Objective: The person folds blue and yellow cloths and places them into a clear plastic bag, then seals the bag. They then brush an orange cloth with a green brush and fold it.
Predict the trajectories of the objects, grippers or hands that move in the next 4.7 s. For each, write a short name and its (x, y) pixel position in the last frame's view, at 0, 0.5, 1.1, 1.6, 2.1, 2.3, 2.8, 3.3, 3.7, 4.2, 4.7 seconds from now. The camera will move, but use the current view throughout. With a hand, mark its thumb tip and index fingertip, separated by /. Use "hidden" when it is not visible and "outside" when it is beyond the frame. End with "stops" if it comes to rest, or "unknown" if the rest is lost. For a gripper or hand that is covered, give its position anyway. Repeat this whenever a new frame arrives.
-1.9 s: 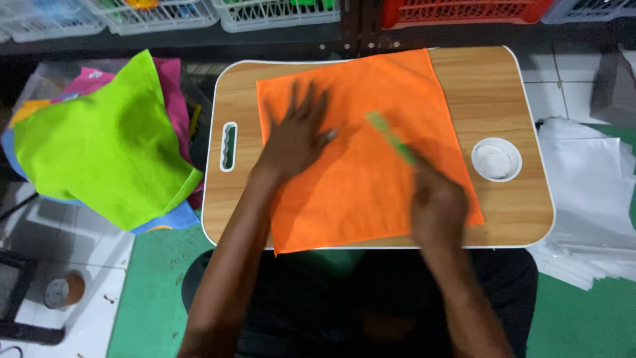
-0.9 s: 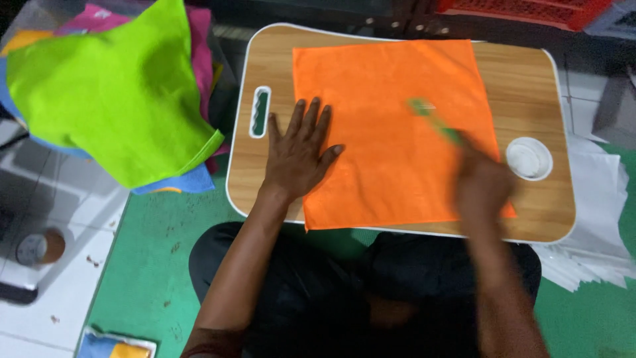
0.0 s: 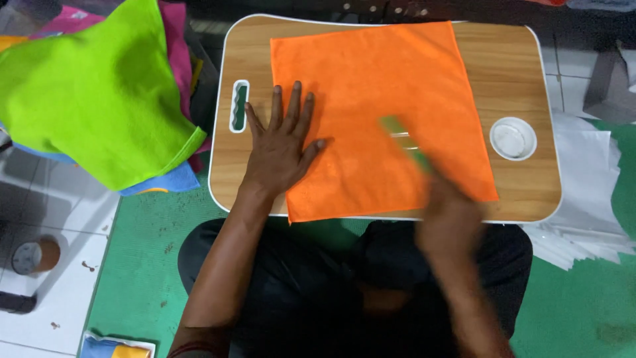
orange cloth: (378, 121) (372, 124) (375, 121) (382, 123) (377, 123) (382, 125) (380, 123) (380, 151) (371, 144) (373, 139) (347, 132)
green brush: (417, 156) (503, 165) (540, 180) (537, 205) (502, 216) (587, 226) (472, 193) (436, 254) (470, 117) (488, 107) (319, 118)
left hand: (328, 140)/(316, 101) (329, 157)/(323, 107) (334, 189)/(325, 135) (334, 190)/(326, 135) (332, 189)/(324, 136) (333, 197)/(328, 142) (286, 224)/(324, 199) (241, 169)/(262, 159) (289, 168)/(271, 151) (276, 161)/(255, 143) (272, 162)/(244, 137)
right hand: (438, 184)/(429, 162) (509, 197)/(506, 168) (546, 214)/(538, 197) (545, 245)/(539, 214) (522, 248)/(524, 224) (594, 261)/(589, 240) (489, 204)/(485, 191) (446, 250)/(435, 228) (486, 130)/(485, 108) (485, 142)/(494, 128) (337, 131)/(339, 131)

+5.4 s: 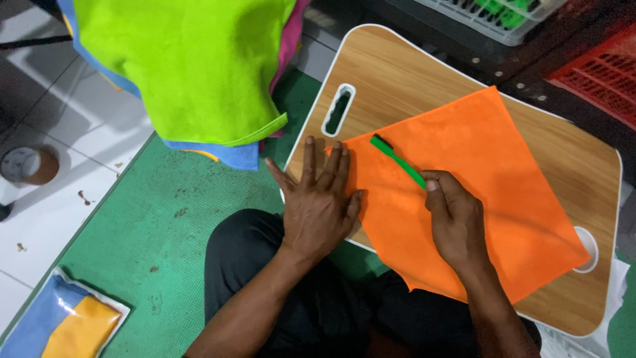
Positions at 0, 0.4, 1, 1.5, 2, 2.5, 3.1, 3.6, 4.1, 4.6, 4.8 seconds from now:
orange cloth: (462, 197) (456, 197) (460, 196) (457, 198) (468, 212) (471, 245) (499, 317) (462, 222) (468, 223) (469, 223) (465, 220)
green brush: (409, 171) (397, 170) (534, 129) (531, 136) (438, 309) (466, 335) outside (571, 199) (449, 169) (447, 171) (551, 197)
left hand: (361, 192)/(347, 150) (362, 191)/(343, 151) (359, 192)/(343, 150) (362, 191)/(342, 149) (365, 249)/(365, 195) (347, 257)/(359, 257) (452, 146)/(441, 139) (384, 153)/(406, 131) (410, 169)/(400, 131) stops
right hand: (434, 184)/(421, 179) (415, 180)/(410, 188) (542, 143)/(540, 151) (534, 159)/(544, 168) (422, 309)/(445, 291) (455, 341)/(449, 344) outside (575, 214)/(565, 215) (462, 182)/(456, 176) (471, 195)/(463, 177) (556, 219)/(543, 220)

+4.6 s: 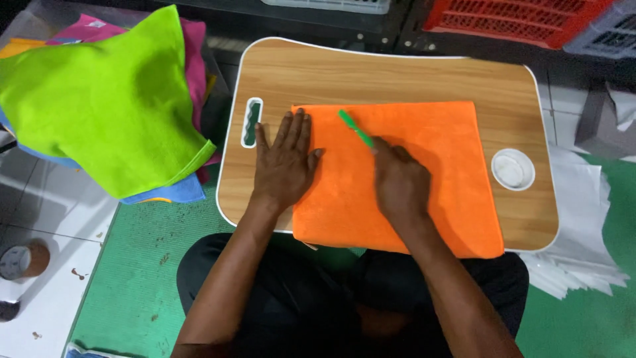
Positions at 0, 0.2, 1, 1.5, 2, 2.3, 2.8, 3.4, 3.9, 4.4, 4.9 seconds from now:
orange cloth: (394, 177) (389, 176) (393, 176) (395, 177) (400, 173) (404, 153) stops
green brush: (366, 138) (470, 129) (495, 151) (524, 162) (450, 160) (445, 128) (495, 145) (500, 155) (452, 167) (419, 173) (395, 192)
left hand: (323, 147)/(310, 118) (325, 148)/(310, 116) (323, 148)/(309, 114) (322, 147)/(310, 118) (360, 144)/(354, 107) (351, 118)/(344, 80) (338, 156)/(329, 121) stops
right hand: (392, 152)/(382, 139) (481, 147)/(473, 151) (498, 169)/(491, 169) (524, 177)/(516, 174) (465, 168)/(456, 160) (454, 138)/(444, 130) (502, 157)/(495, 165) (505, 168)/(497, 168) (459, 183)/(462, 194) (432, 188)/(429, 186) (412, 208)/(409, 193)

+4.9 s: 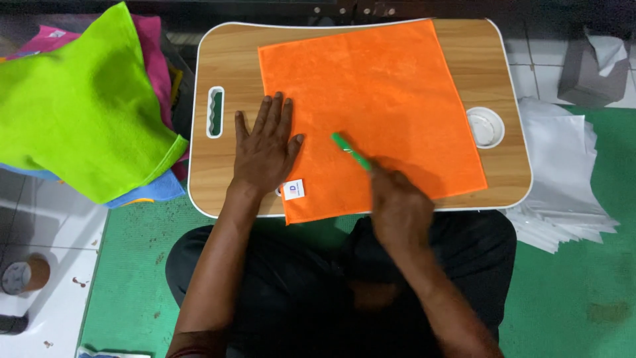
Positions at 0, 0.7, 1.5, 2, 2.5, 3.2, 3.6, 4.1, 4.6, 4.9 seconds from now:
orange cloth: (368, 121) (367, 121) (351, 117) (330, 109) (324, 112) (333, 112) (363, 131) (361, 140) (341, 142) (341, 147)
green brush: (364, 163) (433, 195) (448, 172) (317, 122) (314, 58) (381, 37) (499, 120) (496, 138) stops
left hand: (302, 135)/(289, 100) (327, 179)/(316, 135) (325, 215)/(308, 183) (294, 211)/(303, 191) (290, 209)/(304, 189) (293, 212)/(303, 194) (285, 234)/(305, 205) (286, 230)/(299, 213) (237, 200)/(242, 179) (225, 201)/(227, 181)
right hand: (381, 177)/(378, 162) (448, 215)/(445, 196) (475, 191)/(467, 178) (338, 114)/(327, 112) (332, 56)/(325, 54) (401, 42)/(396, 37) (518, 133)/(522, 137) (432, 197)/(433, 175) (396, 228)/(379, 221) (379, 246)/(367, 235)

